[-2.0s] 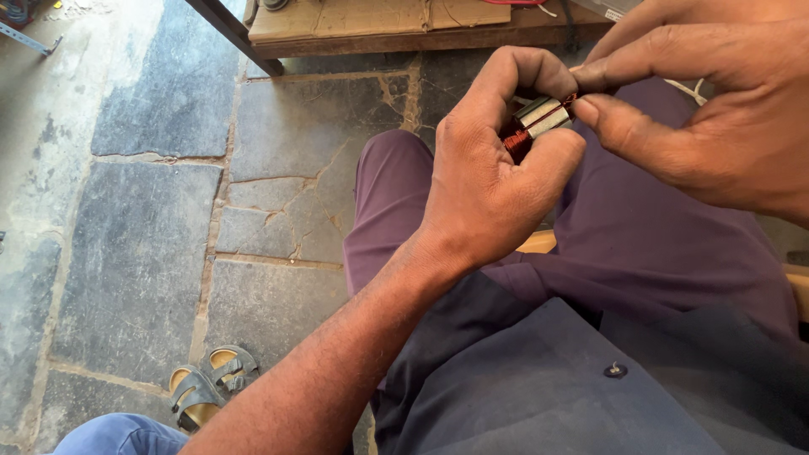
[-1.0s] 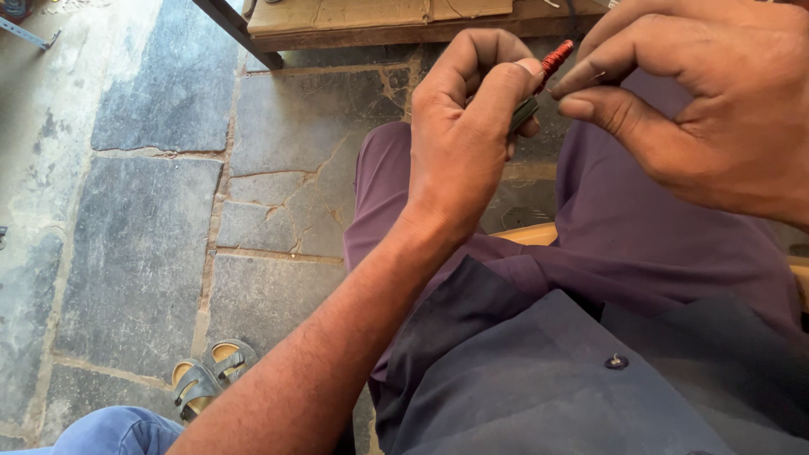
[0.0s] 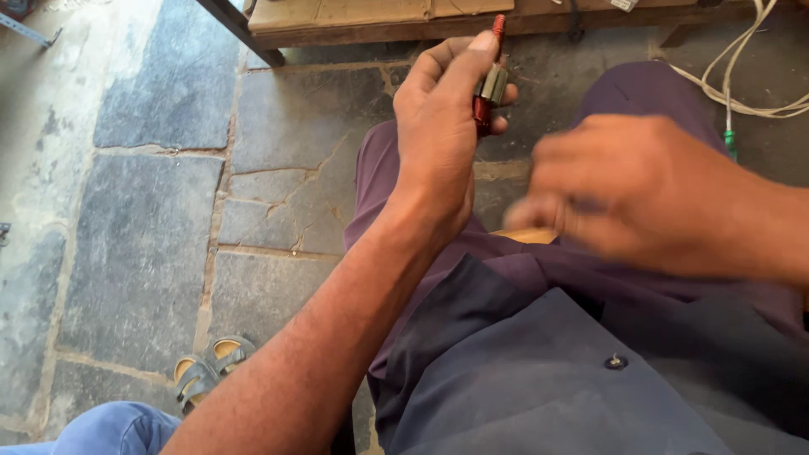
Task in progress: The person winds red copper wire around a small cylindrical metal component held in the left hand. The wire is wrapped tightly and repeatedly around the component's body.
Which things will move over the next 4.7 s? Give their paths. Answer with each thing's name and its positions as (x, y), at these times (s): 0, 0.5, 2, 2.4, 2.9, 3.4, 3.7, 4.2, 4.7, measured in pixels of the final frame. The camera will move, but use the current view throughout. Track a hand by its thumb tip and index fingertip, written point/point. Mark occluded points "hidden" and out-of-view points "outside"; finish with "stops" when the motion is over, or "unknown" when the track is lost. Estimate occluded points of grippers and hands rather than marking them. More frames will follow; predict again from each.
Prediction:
metal motor armature wound with red copper wire: (492, 85) (526, 66) (560, 81) (548, 71) (560, 78) (551, 77) (545, 75) (563, 76) (554, 94)
left hand: (479, 47)/(482, 49) (540, 74)/(522, 31) (594, 102)/(571, 44) (587, 90)/(554, 37) (592, 96)/(561, 26) (586, 96)/(560, 49) (585, 97)/(554, 51) (587, 98)/(567, 50) (537, 59)/(551, 56)
right hand: (533, 223)/(526, 217) (581, 47)/(573, 32) (605, 51)/(599, 52) (589, 54)/(590, 49) (609, 53)/(621, 68) (611, 67)/(636, 31) (596, 77)/(626, 21) (593, 58)/(612, 62) (571, 84)/(604, 64)

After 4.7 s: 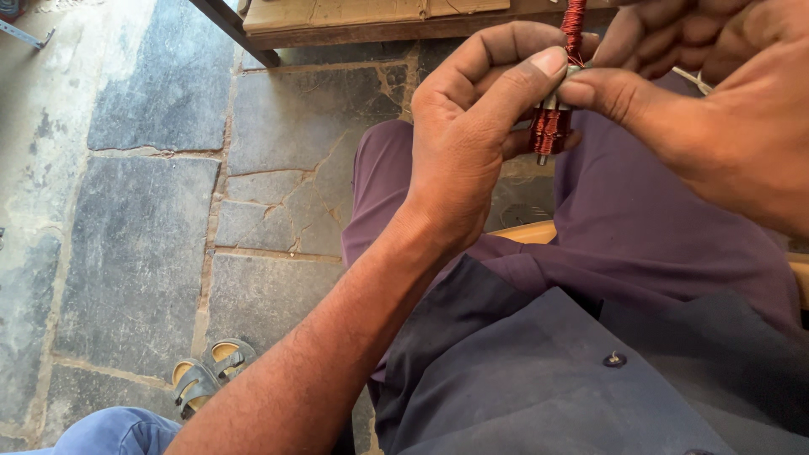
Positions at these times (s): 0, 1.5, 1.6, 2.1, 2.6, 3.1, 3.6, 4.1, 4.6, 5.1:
metal motor armature wound with red copper wire: (559, 91) (578, 91) (582, 90) (586, 87) (564, 99) (588, 102) (599, 100) (574, 92) (582, 105) (576, 89)
left hand: (542, 56)/(557, 52) (541, 57)/(580, 55) (546, 53)/(584, 56) (544, 54)/(578, 48) (542, 59)/(569, 55) (555, 62)/(595, 69) (561, 62)/(605, 66) (539, 58)/(577, 55) (559, 66)/(585, 65) (549, 48)/(570, 47)
right hand: (577, 81)/(610, 61) (642, 25)/(647, 41) (643, 8)/(649, 29) (649, 7)/(650, 22) (616, 53)/(599, 41) (636, 18)/(618, 31) (664, 16)/(643, 28) (600, 62)/(604, 42) (595, 76)/(617, 51) (604, 62)/(601, 31)

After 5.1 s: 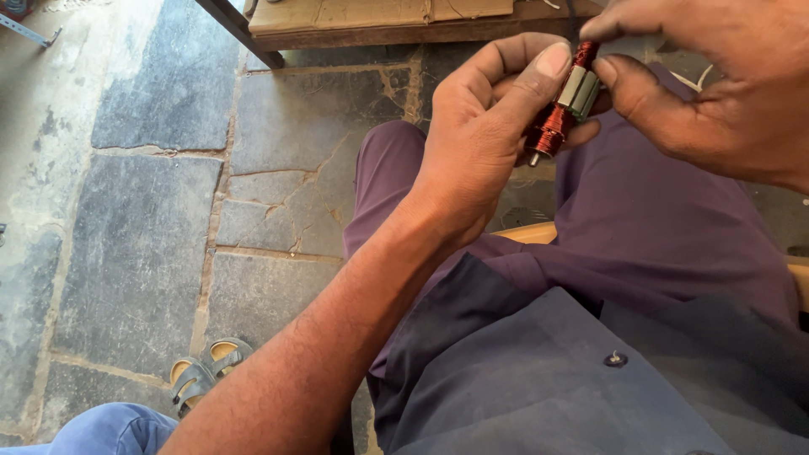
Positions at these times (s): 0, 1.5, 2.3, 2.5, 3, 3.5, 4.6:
metal motor armature wound with red copper wire: (575, 92) (568, 105) (555, 123) (538, 128) (535, 114) (522, 138) (546, 115)
left hand: (549, 53)/(569, 52) (561, 84)/(560, 81) (543, 91)/(545, 100) (525, 78)/(534, 88) (526, 75)/(523, 94) (508, 93)/(516, 103) (541, 76)/(540, 87)
right hand: (603, 66)/(600, 36) (593, 93)/(583, 48) (628, 51)/(606, 14) (613, 71)/(587, 41) (605, 116)/(571, 84) (595, 115)/(570, 103) (581, 114)/(579, 85)

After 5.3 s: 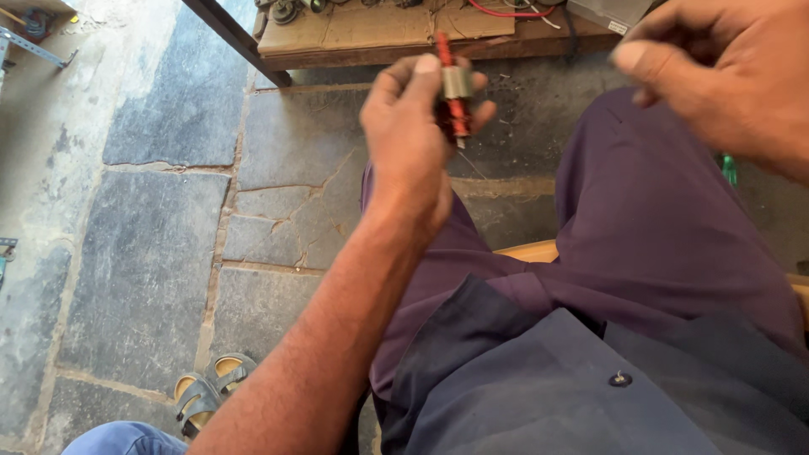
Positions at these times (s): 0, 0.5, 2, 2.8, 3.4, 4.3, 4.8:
metal motor armature wound with red copper wire: (455, 86) (556, 100) (569, 104) (553, 105) (564, 108) (568, 111) (574, 123)
left hand: (426, 60)/(433, 56) (549, 100)/(546, 69) (591, 127)/(561, 74) (575, 125)/(553, 73) (586, 130)/(564, 78) (558, 97)/(560, 81) (555, 104)/(562, 92)
right hand: (633, 54)/(631, 56) (631, 46)/(600, 40) (613, 71)/(628, 66) (600, 94)/(607, 72) (583, 95)/(610, 49) (591, 97)/(585, 66) (600, 75)/(589, 69)

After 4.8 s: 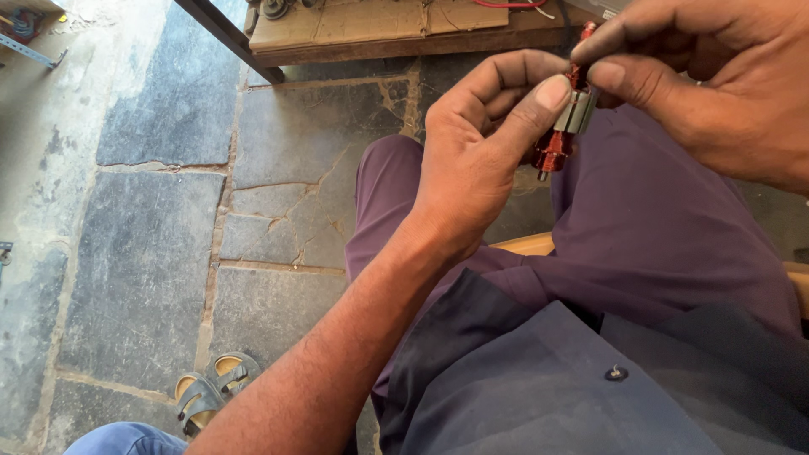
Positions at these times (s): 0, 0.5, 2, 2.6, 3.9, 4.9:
metal motor armature wound with red copper wire: (571, 110) (571, 129) (564, 115) (578, 127) (571, 130) (560, 116)
left hand: (552, 90)/(559, 79) (559, 92)/(565, 88) (531, 77)/(570, 70) (547, 86)/(581, 86) (558, 102)/(571, 95) (544, 79)/(555, 75)
right hand: (597, 60)/(587, 54) (590, 94)/(605, 61) (608, 60)/(607, 48) (618, 65)/(635, 48) (581, 103)/(594, 84) (594, 71)/(593, 34)

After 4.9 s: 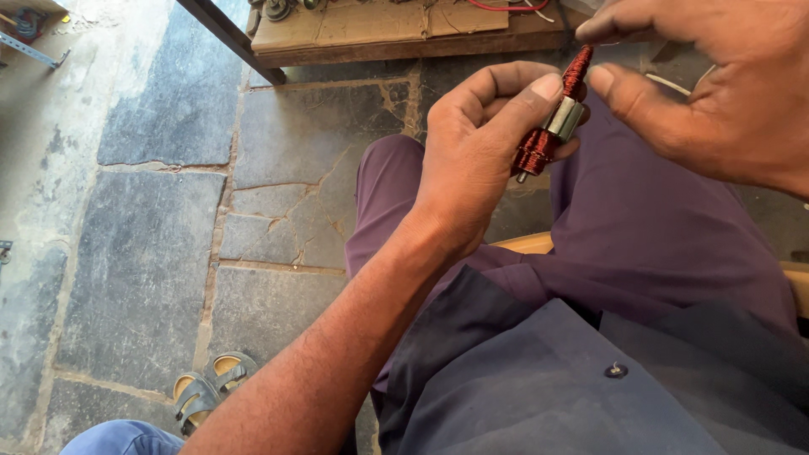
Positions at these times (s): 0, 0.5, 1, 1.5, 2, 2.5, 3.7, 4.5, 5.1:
metal motor armature wound with red copper wire: (561, 118) (556, 130) (548, 126) (511, 103) (558, 92) (574, 99) (581, 103) (560, 95) (561, 100)
left hand: (546, 81)/(557, 77) (545, 93)/(562, 93) (530, 90)/(551, 99) (485, 81)/(501, 76) (552, 99)/(549, 56) (583, 113)/(568, 69) (593, 127)/(578, 73) (573, 112)/(555, 53) (571, 117)/(570, 53)
right hand: (595, 74)/(594, 37) (612, 65)/(608, 60) (576, 119)/(602, 100) (614, 37)/(577, 48) (622, 32)/(595, 37) (630, 48)/(614, 45) (622, 68)/(628, 79) (606, 71)/(623, 28) (585, 82)/(599, 46)

